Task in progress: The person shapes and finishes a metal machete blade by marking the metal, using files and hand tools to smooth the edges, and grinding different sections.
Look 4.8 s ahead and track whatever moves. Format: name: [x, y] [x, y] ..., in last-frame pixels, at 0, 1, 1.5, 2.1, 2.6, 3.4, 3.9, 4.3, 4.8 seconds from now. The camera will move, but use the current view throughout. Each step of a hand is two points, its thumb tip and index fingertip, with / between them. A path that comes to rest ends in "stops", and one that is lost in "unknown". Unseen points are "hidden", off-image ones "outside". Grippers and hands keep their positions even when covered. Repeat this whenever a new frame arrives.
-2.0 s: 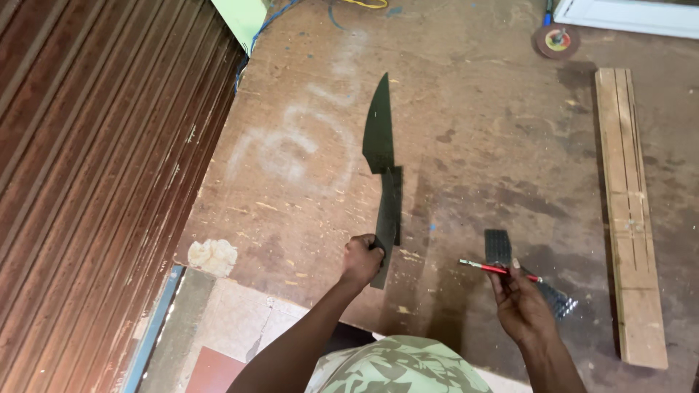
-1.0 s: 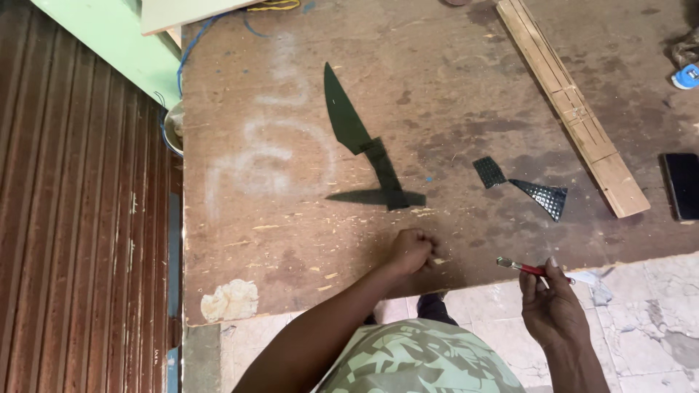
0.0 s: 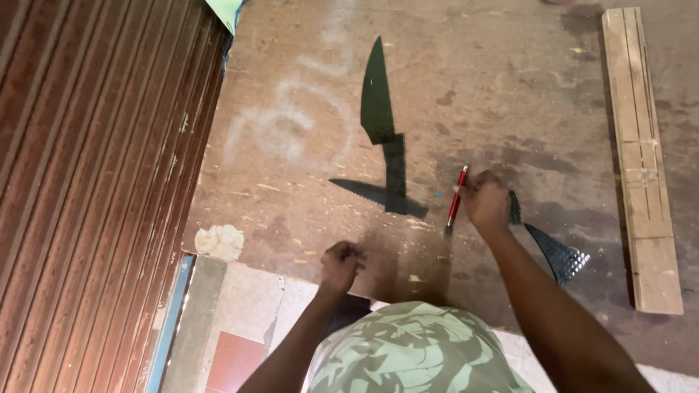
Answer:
narrow dark textured knife-shaped blade: [379, 196] [390, 181] [379, 181] [473, 223] [672, 266] outside outside outside outside
left hand: [353, 256]/[360, 250] [376, 180]/[387, 179] [376, 180]/[384, 182] [471, 220]/[476, 224] [655, 257]/[662, 262] outside outside outside outside
right hand: [455, 193]/[467, 188] [404, 218]/[403, 219] [490, 260]/[492, 260] [595, 331]/[596, 329] outside outside outside outside outside

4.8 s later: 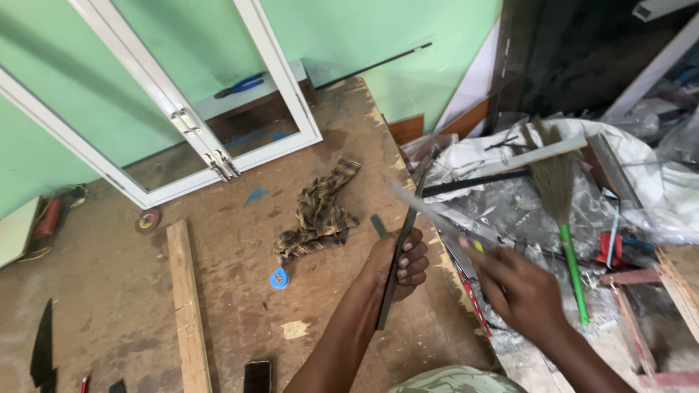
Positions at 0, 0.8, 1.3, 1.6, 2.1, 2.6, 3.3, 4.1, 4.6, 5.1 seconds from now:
narrow dark textured knife-shaped blade: [404, 237] [405, 251] [408, 269] [415, 248] [405, 249] [434, 254] [418, 247] [414, 242] [397, 245] [356, 254]
metal file with yellow and black handle: [453, 230] [466, 229] [478, 218] [489, 251] [470, 259] [481, 226] [457, 261] [452, 255] [463, 248] [391, 271]
left hand: [416, 236]/[405, 248] [419, 242]/[407, 256] [420, 248]/[412, 266] [407, 246]/[418, 256] [396, 247]/[402, 250] [420, 246]/[423, 248] [406, 244]/[410, 246] [402, 242]/[404, 244] [383, 245]/[386, 246] [344, 253]/[353, 261]
right hand: [483, 266]/[465, 236] [492, 266]/[477, 242] [504, 263]/[493, 243] [521, 296]/[501, 266] [500, 282]/[479, 256] [499, 271]/[482, 244] [489, 282]/[471, 257] [483, 274]/[464, 253] [493, 284]/[476, 259] [424, 291]/[405, 275]

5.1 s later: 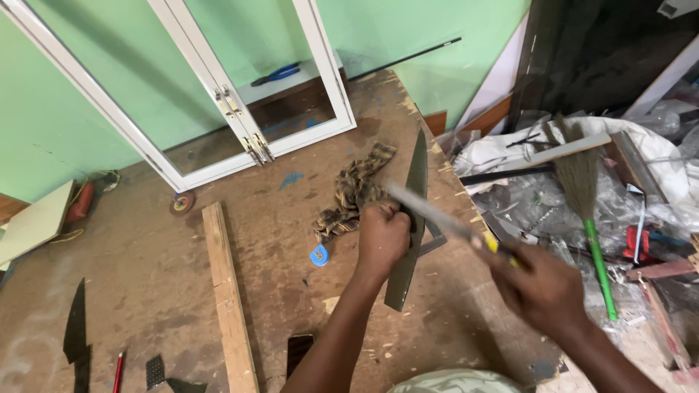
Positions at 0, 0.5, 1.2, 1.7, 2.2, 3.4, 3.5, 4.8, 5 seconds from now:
narrow dark textured knife-shaped blade: [413, 218] [407, 227] [405, 230] [402, 225] [402, 223] [434, 231] [425, 225] [417, 230] [404, 222]
metal file with yellow and black handle: [457, 227] [452, 185] [452, 208] [454, 175] [493, 167] [470, 152] [475, 164] [444, 168] [470, 188]
left hand: [401, 217]/[409, 226] [413, 214]/[408, 229] [422, 218]/[407, 242] [419, 213]/[402, 237] [398, 216]/[404, 230] [421, 231]/[416, 237] [412, 226]/[410, 232] [402, 236]/[403, 240] [392, 227]/[390, 231]
right hand: [487, 250]/[472, 231] [486, 231]/[475, 216] [480, 241]/[463, 221] [479, 226]/[467, 207] [520, 210]/[512, 178] [497, 205]/[485, 174] [499, 217]/[487, 186] [474, 215]/[461, 187] [489, 231]/[478, 205]

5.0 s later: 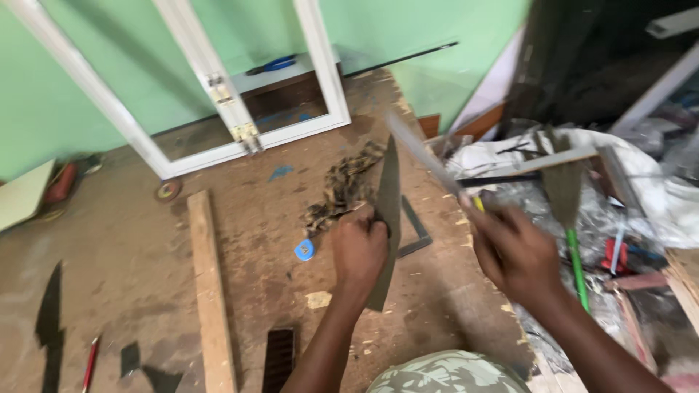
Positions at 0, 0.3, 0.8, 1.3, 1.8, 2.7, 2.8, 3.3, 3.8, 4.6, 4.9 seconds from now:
narrow dark textured knife-shaped blade: [389, 221] [401, 227] [402, 225] [408, 209] [401, 179] [404, 176] [396, 169] [370, 184] [361, 200] [380, 211] [371, 208]
metal file with yellow and black handle: [455, 190] [431, 160] [432, 149] [441, 151] [459, 158] [458, 140] [446, 191] [453, 189] [427, 194] [470, 108] [435, 181]
left hand: [377, 224]/[375, 228] [386, 230]/[386, 235] [387, 225]/[384, 230] [392, 206]/[392, 210] [389, 176]/[387, 180] [386, 174]/[386, 178] [381, 169]/[378, 174] [388, 166]/[373, 190] [383, 192]/[369, 210] [398, 213]/[379, 226] [389, 206]/[374, 221]
right hand: [472, 233]/[462, 207] [456, 211]/[445, 181] [459, 207]/[449, 178] [465, 212]/[458, 181] [472, 205]/[466, 170] [467, 193]/[463, 155] [463, 219]/[454, 183] [477, 237]/[469, 204] [454, 226]/[439, 190] [489, 162]/[481, 125] [464, 218]/[453, 185]

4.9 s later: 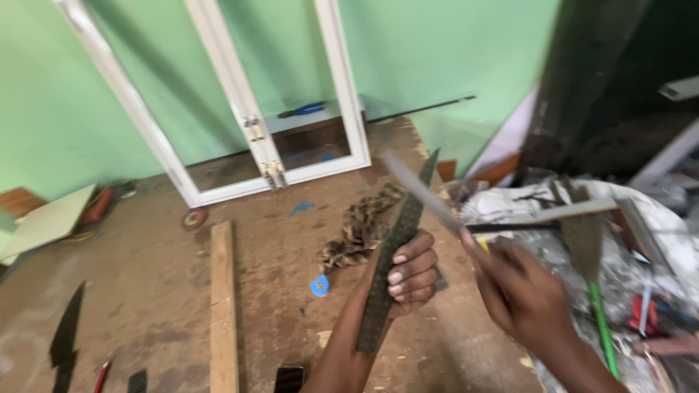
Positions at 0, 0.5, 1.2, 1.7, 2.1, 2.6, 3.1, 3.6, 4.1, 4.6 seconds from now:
narrow dark textured knife-shaped blade: [393, 249] [383, 250] [399, 243] [390, 236] [412, 231] [421, 233] [337, 239] [388, 250] [406, 237] [395, 222]
metal file with yellow and black handle: [455, 226] [462, 221] [468, 240] [455, 242] [447, 236] [468, 231] [465, 289] [460, 249] [503, 241] [484, 228]
left hand: [411, 248]/[395, 262] [399, 243]/[381, 263] [392, 245]/[407, 248] [379, 235]/[383, 236] [401, 227]/[402, 230] [406, 231]/[403, 235] [330, 237]/[336, 239] [385, 252]/[392, 248] [409, 242]/[419, 235] [405, 221]/[400, 213]
right hand: [483, 264]/[473, 231] [482, 257]/[470, 219] [488, 286]/[479, 245] [479, 282]/[464, 249] [477, 252]/[462, 225] [502, 249]/[485, 227] [473, 332]/[481, 296] [444, 295]/[455, 280] [514, 290]/[522, 248] [490, 273]/[482, 233]

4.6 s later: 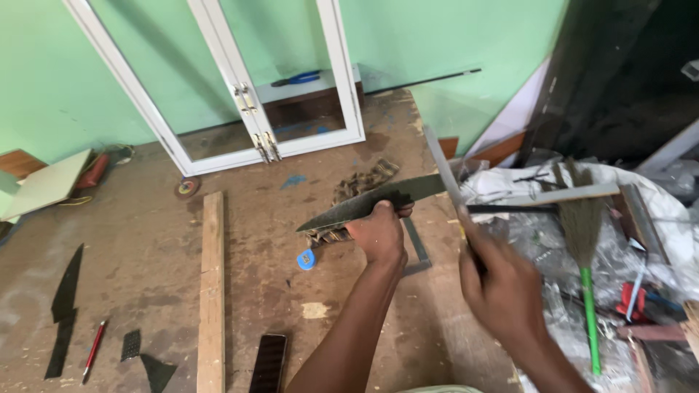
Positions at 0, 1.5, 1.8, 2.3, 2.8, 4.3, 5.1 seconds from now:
narrow dark textured knife-shaped blade: [377, 201] [471, 201] [493, 194] [524, 179] [530, 167] [665, 95] [566, 165]
metal file with yellow and black handle: [461, 212] [560, 231] [552, 251] [608, 200] [616, 171] outside [629, 218]
left hand: [387, 200]/[383, 192] [483, 203]/[488, 205] [499, 198]/[502, 195] [532, 180]/[518, 167] [538, 168]/[533, 152] [601, 153]/[594, 152] [576, 172]/[575, 172]
right hand: [462, 257]/[458, 217] [551, 282]/[568, 244] [565, 290]/[575, 254] [615, 240]/[617, 214] [617, 214]/[618, 190] outside [639, 268]/[647, 235]

